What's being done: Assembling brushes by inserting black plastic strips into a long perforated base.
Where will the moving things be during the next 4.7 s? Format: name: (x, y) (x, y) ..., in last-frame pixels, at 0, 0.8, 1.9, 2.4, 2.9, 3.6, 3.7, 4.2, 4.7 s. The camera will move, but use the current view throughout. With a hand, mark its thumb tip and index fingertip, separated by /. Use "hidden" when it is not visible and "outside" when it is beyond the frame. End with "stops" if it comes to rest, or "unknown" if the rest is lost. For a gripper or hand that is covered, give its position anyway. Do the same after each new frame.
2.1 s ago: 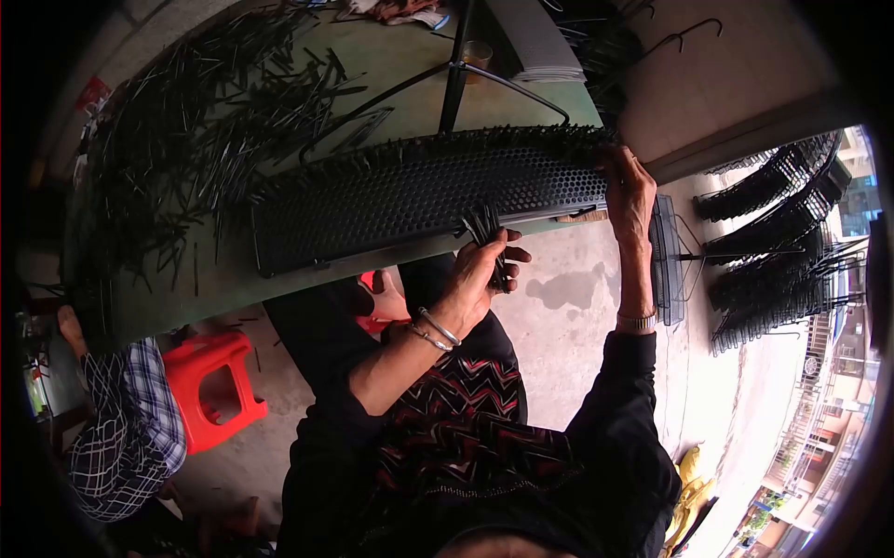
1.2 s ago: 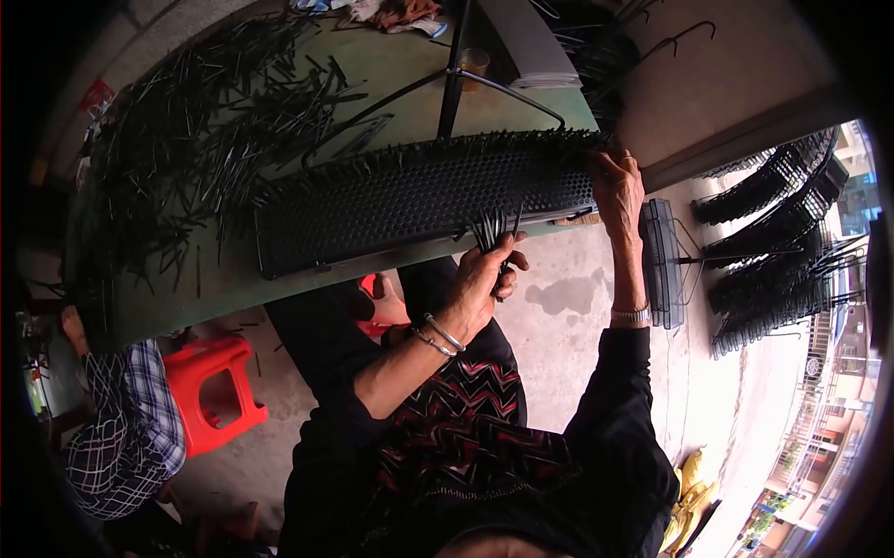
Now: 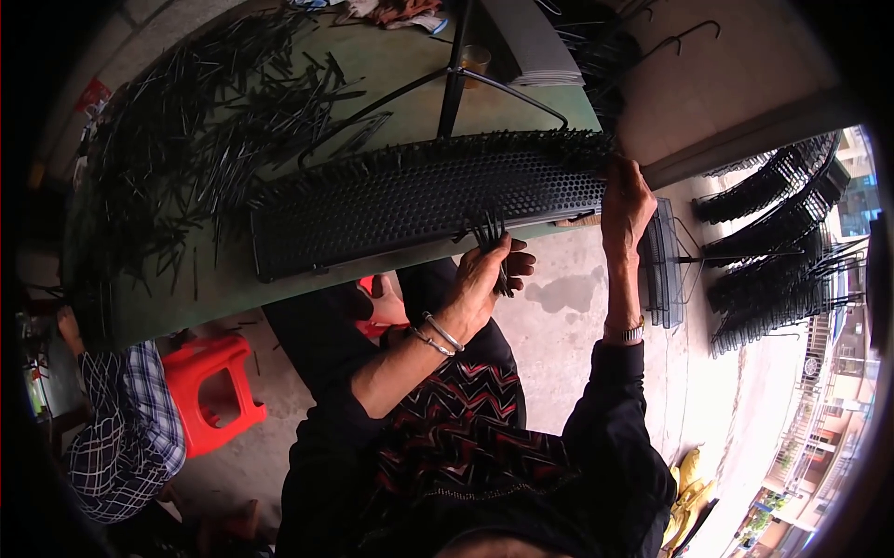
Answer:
small bundle of black plastic strips: (493, 241) (493, 239) (492, 231) (485, 233) (482, 229) (512, 236) (504, 235) (500, 236) (488, 235)
left hand: (505, 233)/(520, 244) (507, 234)/(524, 244) (509, 223)/(526, 240) (504, 229)/(519, 238) (498, 226)/(518, 239) (527, 243)/(545, 269) (518, 235)/(536, 260) (521, 244)/(528, 253) (498, 234)/(514, 242)
right hand: (615, 163)/(615, 154) (584, 154)/(587, 142) (596, 168)/(593, 167) (592, 145)/(588, 142) (565, 143)/(566, 137) (525, 223)/(528, 225) (530, 219)/(530, 222) (606, 163)/(608, 159) (598, 153)/(600, 147)

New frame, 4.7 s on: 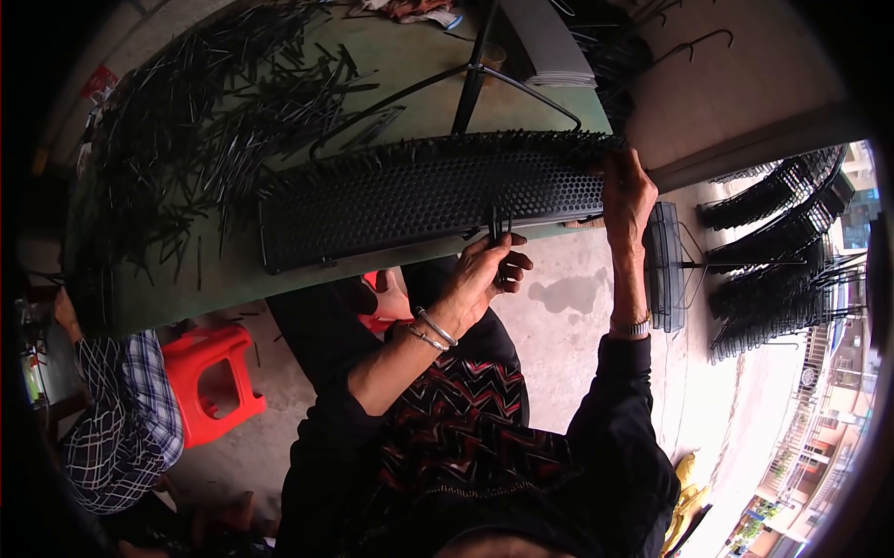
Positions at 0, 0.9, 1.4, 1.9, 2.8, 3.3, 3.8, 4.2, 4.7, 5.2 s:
small bundle of black plastic strips: (499, 233) (504, 227) (503, 232) (500, 230) (508, 229) (509, 228) (523, 239) (535, 243) (540, 240) (540, 236)
left hand: (509, 233)/(524, 241) (514, 232)/(528, 237) (514, 231)/(531, 244) (511, 234)/(525, 246) (516, 233)/(533, 244) (517, 232)/(533, 244) (530, 238)/(549, 251) (540, 241)/(558, 269) (542, 243)/(549, 275) (540, 239)/(548, 272)
right hand: (611, 156)/(612, 151) (552, 203)/(548, 189) (558, 217)/(552, 215) (599, 151)/(601, 146) (571, 137)/(573, 133) (568, 154)/(580, 138) (534, 222)/(529, 218) (545, 228)/(539, 227) (548, 229)/(541, 226) (551, 226)/(546, 225)

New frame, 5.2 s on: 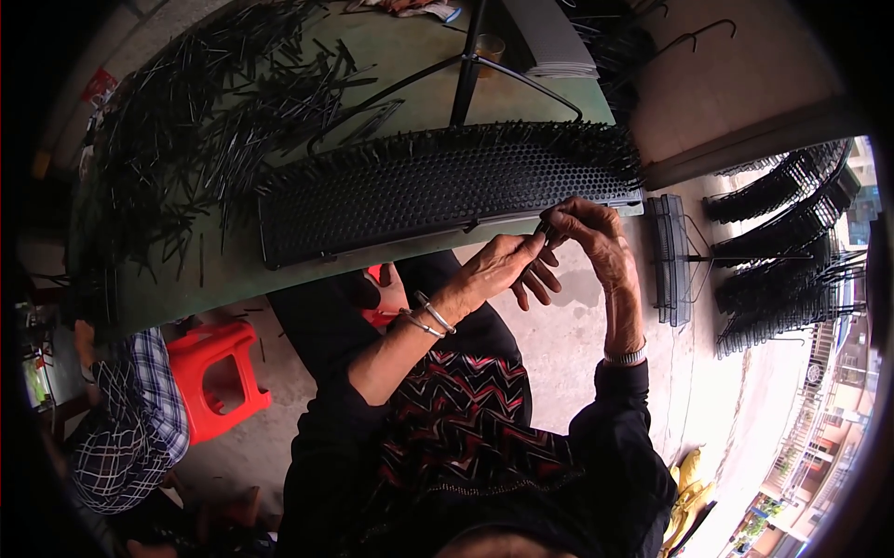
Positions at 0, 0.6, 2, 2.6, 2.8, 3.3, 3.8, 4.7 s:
left hand: (542, 232)/(550, 265) (546, 237)/(555, 266) (505, 265)/(518, 277) (494, 269)/(509, 280) (494, 270)/(508, 279) (491, 273)/(503, 281) (473, 276)/(487, 281) (250, 190)/(218, 173)
right hand: (553, 218)/(548, 217) (555, 221)/(548, 222) (615, 145)/(617, 137) (613, 146)/(610, 144) (609, 141)/(606, 141) (606, 136)/(600, 132) (591, 147)/(586, 140) (518, 188)/(513, 176)

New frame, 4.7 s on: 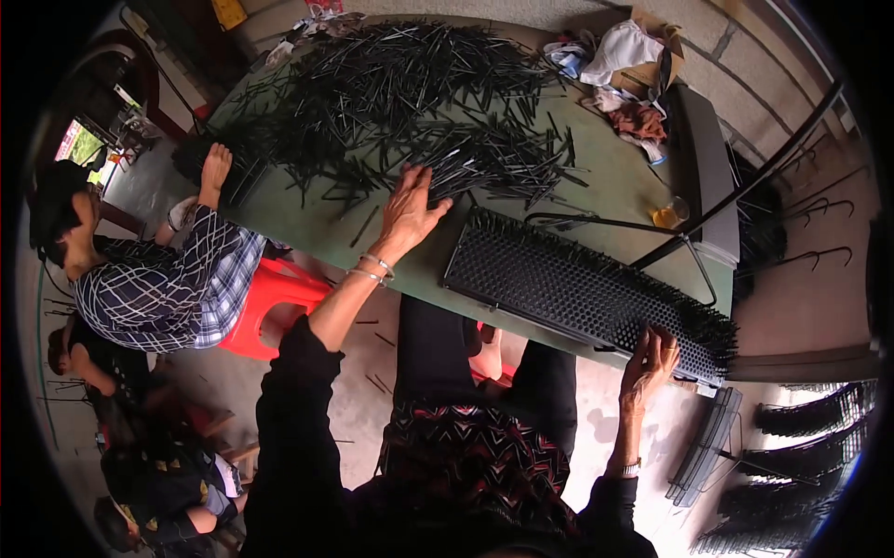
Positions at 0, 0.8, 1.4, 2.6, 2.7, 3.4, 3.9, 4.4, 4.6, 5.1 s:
thick bundle of black plastic strips: hidden (452, 153) (453, 140) (447, 160) (448, 156) (437, 151) (421, 151) (432, 158) (432, 152) (422, 153)
left hand: (449, 205)/(428, 170) (464, 185)/(444, 143) (450, 162)/(451, 138) (462, 169)/(447, 150) (462, 168)/(450, 152) (452, 149)/(452, 150) (442, 132)/(454, 133) (416, 129)/(423, 135) (413, 124)/(423, 129) (427, 130)/(433, 133)
right hand: (647, 335)/(649, 324) (649, 338)/(650, 328) (653, 337)/(653, 326) (444, 116)/(443, 122) (448, 112)/(444, 126) (485, 70)/(475, 82) (435, 113)/(447, 124) (446, 123)/(450, 145) (426, 151)/(440, 158) (434, 150)/(445, 174)

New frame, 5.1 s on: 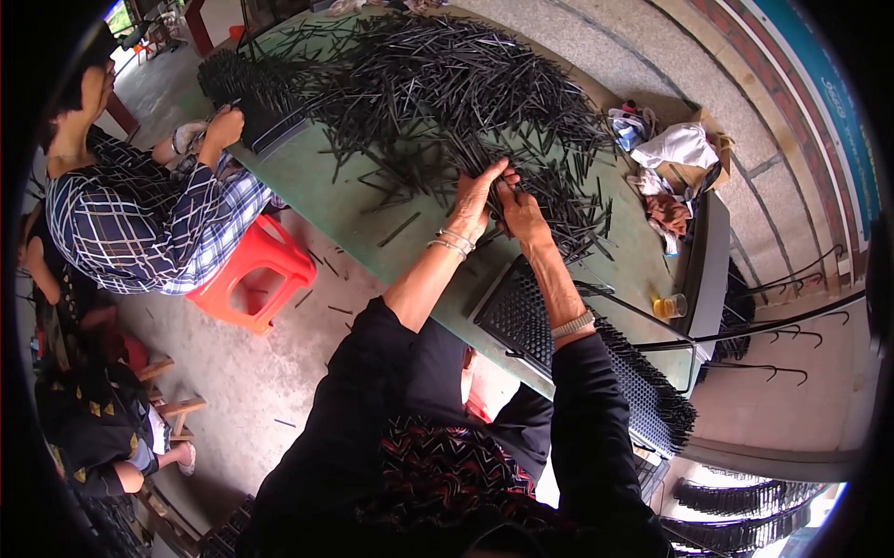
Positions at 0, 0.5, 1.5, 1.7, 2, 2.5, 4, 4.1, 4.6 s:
thick bundle of black plastic strips: (486, 179) (478, 173) (474, 217) (479, 215) (460, 216) (458, 219) (429, 224) stops
left hand: (505, 160)/(505, 163) (501, 176)/(487, 161) (493, 231)/(470, 194) (487, 226)/(474, 205) (473, 200)/(476, 202) (478, 212)/(474, 199) (446, 229)/(438, 222) stops
right hand: (500, 181)/(498, 207) (491, 192)/(490, 204) (477, 184)/(481, 179) (518, 153)/(504, 161) (539, 153)/(521, 162) (482, 164)/(461, 173) (447, 265)/(452, 257) (447, 265)/(452, 258) (564, 282)/(571, 277)

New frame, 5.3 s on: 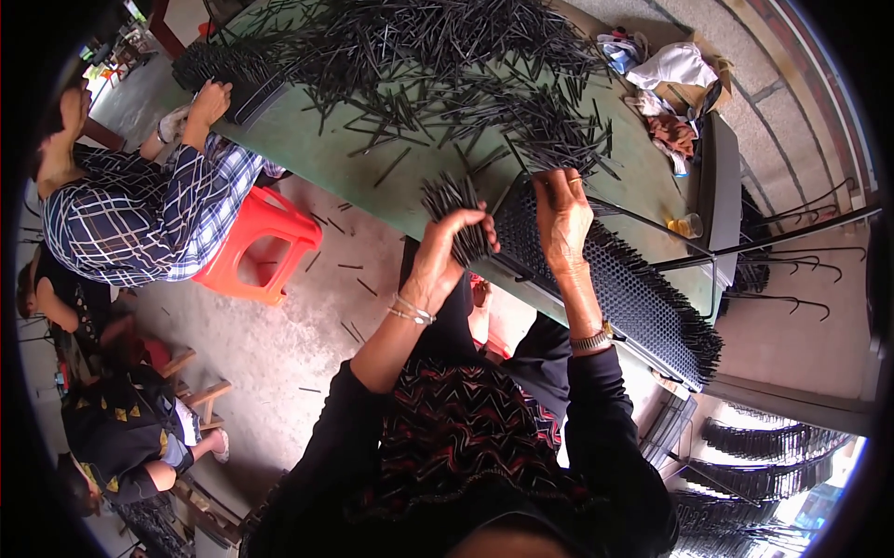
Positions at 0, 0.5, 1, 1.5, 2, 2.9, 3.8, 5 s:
thick bundle of black plastic strips: (460, 220) (502, 262) (508, 260) (509, 258) (486, 257) (504, 277) stops
left hand: (476, 210)/(482, 208) (525, 269)/(526, 266) (529, 262)/(533, 255) (528, 262)/(532, 256) (503, 248)/(514, 250) (527, 276)/(528, 283) (528, 280)/(532, 282) (530, 268)/(534, 271)
right hand: (544, 182)/(547, 180) (529, 241)/(533, 240) (539, 243)/(543, 242) (545, 235)/(545, 235) (589, 205)/(589, 203) (552, 195)/(553, 186) (584, 197)/(587, 196) (571, 241)/(571, 239)

